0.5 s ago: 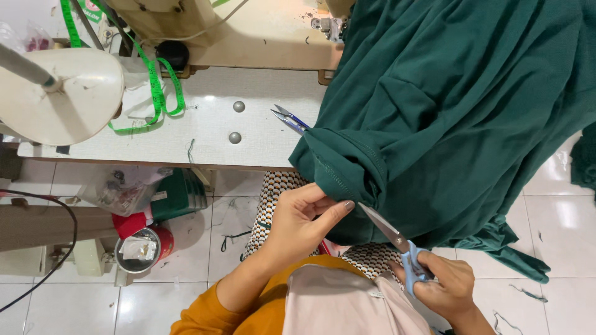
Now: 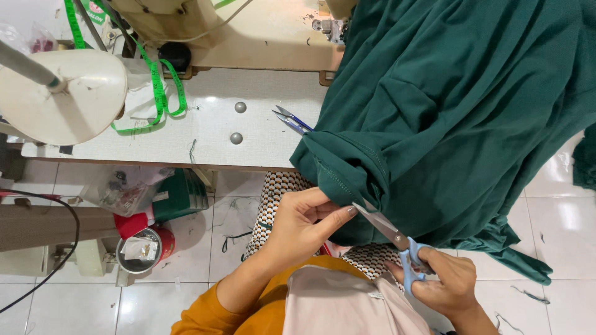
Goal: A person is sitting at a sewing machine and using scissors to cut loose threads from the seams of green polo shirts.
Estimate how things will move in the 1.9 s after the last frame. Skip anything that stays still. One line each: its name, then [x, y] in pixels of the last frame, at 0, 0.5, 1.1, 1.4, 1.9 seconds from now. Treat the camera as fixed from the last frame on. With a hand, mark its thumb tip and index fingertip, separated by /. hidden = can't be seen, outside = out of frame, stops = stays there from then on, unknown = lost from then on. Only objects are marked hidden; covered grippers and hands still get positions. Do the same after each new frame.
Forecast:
left hand: [354, 217]/[362, 201] [353, 214]/[362, 201] [345, 213]/[349, 196] [352, 218]/[359, 200] [354, 218]/[362, 204]

